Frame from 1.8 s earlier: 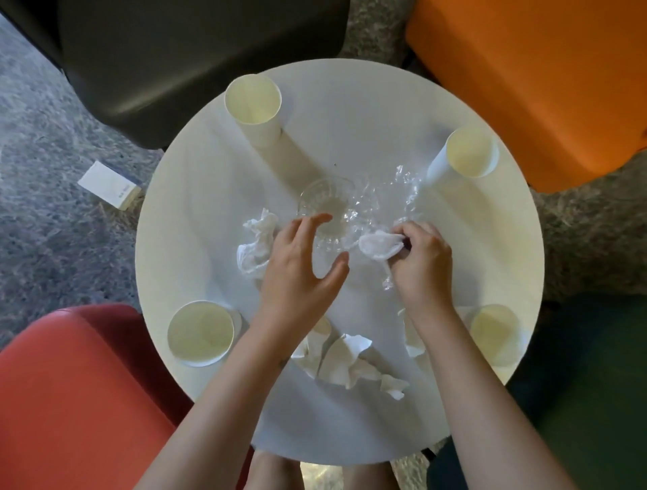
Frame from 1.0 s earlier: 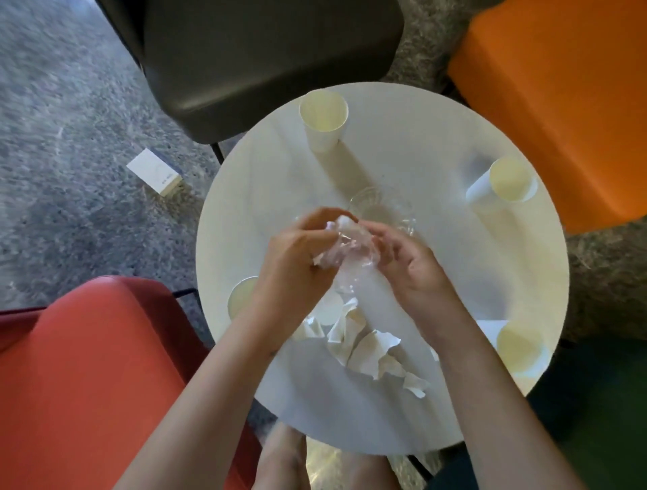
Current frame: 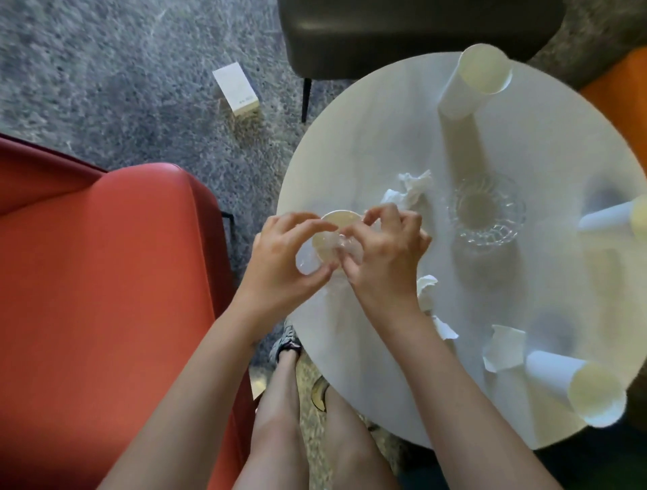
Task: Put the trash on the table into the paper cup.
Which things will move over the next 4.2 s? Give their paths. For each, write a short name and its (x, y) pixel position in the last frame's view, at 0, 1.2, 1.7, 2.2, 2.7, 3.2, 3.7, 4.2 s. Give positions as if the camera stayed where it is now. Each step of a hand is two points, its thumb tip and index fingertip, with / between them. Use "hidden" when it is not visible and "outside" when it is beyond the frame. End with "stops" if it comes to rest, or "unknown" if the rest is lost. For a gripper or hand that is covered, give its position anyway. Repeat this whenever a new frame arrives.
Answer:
white paper cup: (339, 234) (339, 234) (339, 234) (339, 234) (351, 183) (348, 198) (348, 198) (347, 191)
clear plastic wrap: (339, 245) (373, 229) (373, 229) (346, 210) (355, 174) (352, 178) (342, 199) hidden
crumpled white tissue: (406, 192) (406, 192) (406, 192) (406, 192) (406, 192) (396, 200) (357, 166) hidden
left hand: (339, 262)/(335, 227) (333, 240)/(317, 220) (344, 241)/(328, 214) (334, 206)/(324, 197) (346, 202)/(354, 194) (347, 207)/(350, 200) (340, 198)/(329, 172) (344, 215)/(340, 166)
right hand: (342, 248)/(344, 235) (379, 265)/(398, 237) (389, 256)/(394, 237) (358, 229)/(347, 198) (363, 227)/(350, 210) (393, 218)/(396, 184) (369, 180)/(362, 161) (339, 204)/(334, 203)

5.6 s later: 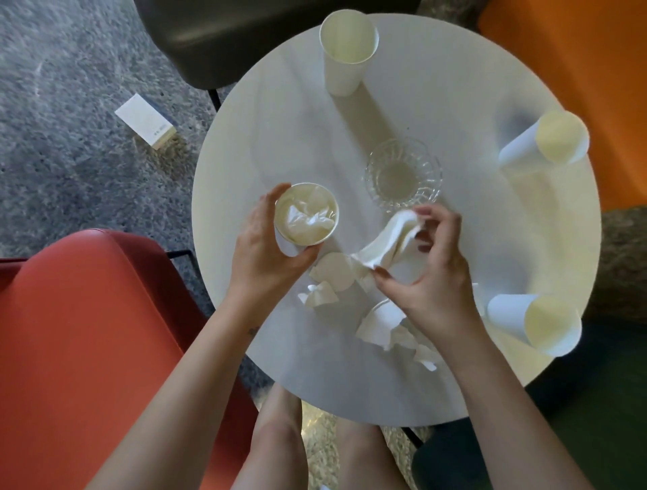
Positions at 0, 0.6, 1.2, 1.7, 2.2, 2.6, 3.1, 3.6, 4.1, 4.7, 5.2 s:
white paper cup: (306, 215) (304, 221) (304, 212) (302, 211) (285, 204) (283, 217) (301, 223) (306, 222) (302, 225) (265, 218) (309, 230)
folded torn paper cup piece: (389, 242) (306, 235) (297, 218) (299, 210) (285, 204) (284, 220) (301, 226) (303, 226) (296, 234) (253, 227) (301, 242)
round paper cup bottom: (335, 271) (335, 271) (335, 271) (335, 271) (328, 272) (331, 280) (329, 182) (310, 196) (309, 215) (271, 204) (319, 218)
small paper scrap: (317, 295) (317, 295) (317, 295) (317, 295) (317, 295) (317, 295) (317, 295) (317, 295) (317, 295) (328, 267) (312, 206)
left hand: (323, 239)/(291, 183) (320, 252)/(294, 193) (324, 235)/(284, 185) (322, 231)/(288, 181) (303, 224)/(266, 178) (303, 236)/(266, 192) (318, 242)/(279, 192) (318, 243)/(287, 191) (322, 242)/(282, 192) (287, 232)/(241, 195) (321, 251)/(282, 203)
right hand: (362, 270)/(404, 214) (305, 246)/(308, 200) (298, 201)/(309, 200) (300, 182)/(305, 194) (302, 309)/(326, 252) (314, 286)/(333, 265) (340, 189)/(337, 190) (310, 196)/(308, 200) (310, 204)/(316, 204) (320, 274)/(324, 261) (330, 199)/(333, 200)

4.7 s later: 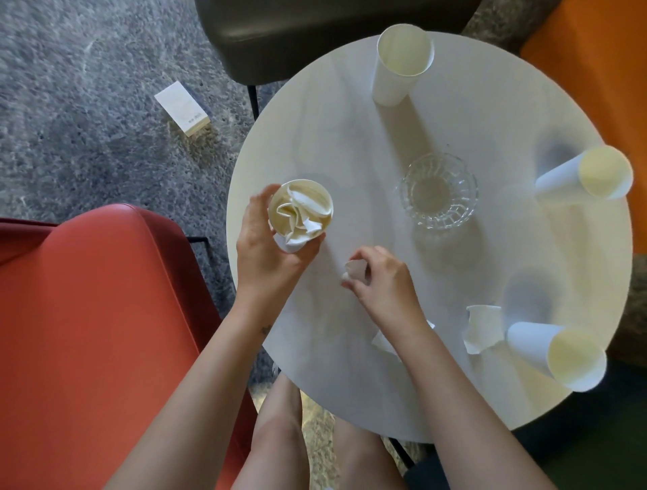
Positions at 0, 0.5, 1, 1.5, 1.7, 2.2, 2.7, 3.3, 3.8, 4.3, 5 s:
white paper cup: (300, 214) (342, 232) (347, 230) (363, 229) (366, 230) (384, 119) (427, 5) (472, 32) (643, 107) outside outside
white paper cup: (402, 62) (402, 62) (402, 62) (402, 62) (402, 62) (402, 62) (402, 62) (444, 62) (595, 135) hidden hidden
white paper cup: (588, 176) (588, 176) (588, 176) (588, 176) (588, 176) (588, 176) (588, 176) (586, 171) (576, 183) hidden hidden
white paper cup: (561, 355) (561, 355) (561, 355) (561, 355) (561, 355) (561, 355) (561, 355) (561, 355) (561, 355) (561, 355) (594, 327)
folded torn paper cup piece: (293, 221) (337, 241) (342, 234) (352, 235) (356, 235) hidden hidden hidden hidden hidden hidden
round paper cup bottom: (308, 201) (354, 222) hidden hidden hidden hidden hidden hidden hidden hidden hidden
small paper scrap: (355, 271) (367, 210) (365, 222) hidden hidden hidden hidden hidden hidden hidden hidden
left hand: (322, 230)/(282, 189) (352, 253)/(321, 202) (358, 254)/(332, 202) (373, 251)/(345, 186) (378, 254)/(347, 188) (408, 151)/(370, 75) (444, 43)/outside (478, 72)/(481, 4) (632, 157)/outside (646, 244)/outside outside
right hand: (344, 277)/(350, 265) (374, 204)/(378, 204) (361, 205)/(357, 208) (436, 205)/(418, 196) (453, 244)/(444, 231) (498, 172)/(506, 152) (509, 123)/(520, 103) (553, 157)/outside (537, 164)/outside (606, 256)/outside (558, 318)/(611, 304)

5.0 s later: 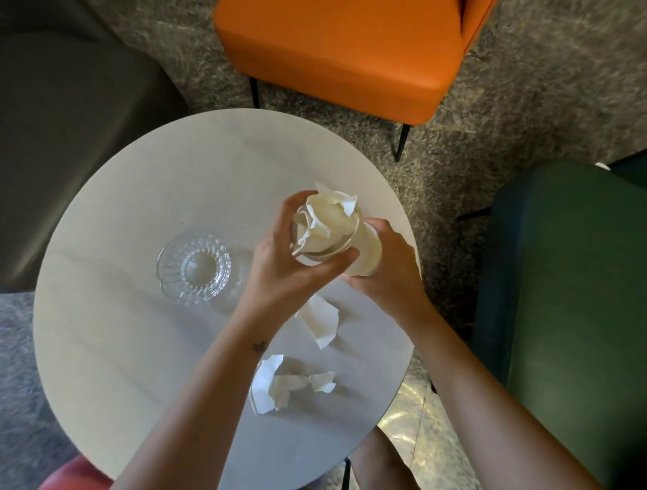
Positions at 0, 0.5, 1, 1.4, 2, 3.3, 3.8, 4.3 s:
white paper cup: (327, 227) (307, 234) (280, 238) stops
flat torn paper cup piece: (319, 320) (319, 320) (318, 320) (298, 348) (286, 358) (218, 372) (213, 359) (235, 367)
torn paper cup piece with rim: (266, 384) (266, 384) (266, 384) (266, 384) (237, 356) (208, 363) (209, 356) (240, 345)
twisted white paper scrap: (304, 384) (304, 384) (304, 384) (304, 384) (304, 384) (305, 380) (285, 354) (254, 319)
left hand: (355, 253)/(322, 196) (330, 259)/(298, 206) (304, 269)/(234, 217) (265, 378)/(239, 357) (231, 358)/(233, 360) (217, 358)/(201, 350) (219, 350)/(192, 342) (257, 347)/(250, 332)
right hand: (334, 271)/(356, 226) (315, 276)/(341, 226) (318, 316)/(324, 309) (300, 340)/(311, 341) (303, 347)/(305, 366) (300, 381)/(305, 374) (280, 361)/(284, 349) (238, 333)/(257, 312)

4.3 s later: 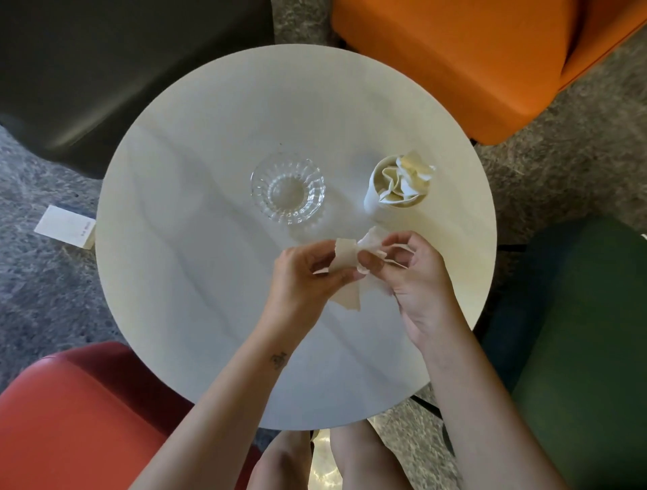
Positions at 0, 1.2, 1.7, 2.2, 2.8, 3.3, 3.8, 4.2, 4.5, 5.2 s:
white paper cup: (397, 185) (399, 192) (398, 193) (397, 192) (396, 200) (394, 202) (397, 198) (397, 195) (391, 194) (397, 191)
flat torn paper cup piece: (349, 283) (437, 160) (435, 166) (420, 162) (442, 154) (416, 171) hidden hidden hidden hidden
torn paper cup piece with rim: (346, 268) (420, 166) (416, 172) (403, 165) (418, 154) (397, 172) (408, 161) (405, 175) (399, 190) hidden
twisted white paper scrap: (373, 245) (435, 167) (427, 186) (416, 177) (432, 185) (411, 202) (419, 199) (415, 205) hidden hidden
left hand: (365, 274)/(362, 258) (422, 213)/(389, 149) (424, 211)/(387, 156) (424, 211)/(389, 153) (424, 219)/(391, 176) (417, 218)/(388, 171) (424, 212)/(411, 162) (416, 211)/(394, 146) (416, 211)/(394, 180) (396, 194)/(368, 144)
right hand: (354, 254)/(375, 241) (430, 159)/(432, 160) (427, 169)/(425, 172) (422, 163)/(414, 169) (422, 159)/(427, 160) (414, 180)/(407, 175) (413, 176)/(428, 164) (409, 177)/(407, 166) (406, 183)/(400, 175) (443, 182)/(442, 128)

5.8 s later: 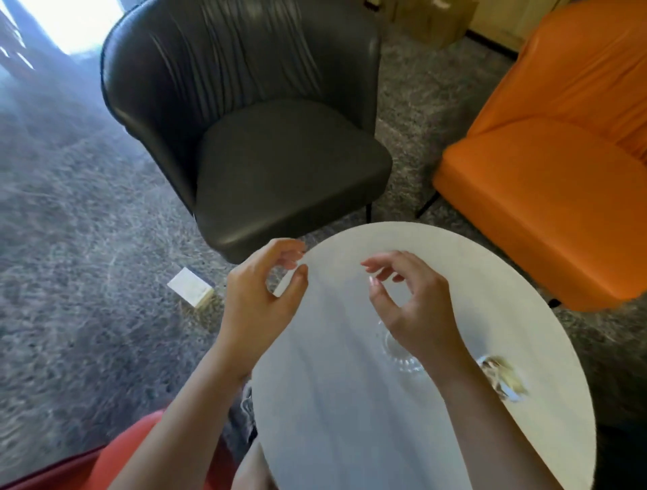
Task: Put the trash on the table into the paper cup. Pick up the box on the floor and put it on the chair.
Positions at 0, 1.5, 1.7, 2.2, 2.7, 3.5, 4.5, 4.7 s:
small white box: (190, 288) (190, 288) (190, 288) (190, 288) (177, 275) outside hidden hidden
left hand: (303, 265)/(308, 247) (17, 167)/(32, 163) (47, 199)/(55, 193) (146, 273)/(144, 266) (145, 289)/(143, 284) outside unknown
right hand: (366, 278)/(360, 264) (57, 180)/(57, 163) (75, 214)/(81, 192) (164, 282)/(171, 261) (174, 290)/(177, 265) outside unknown

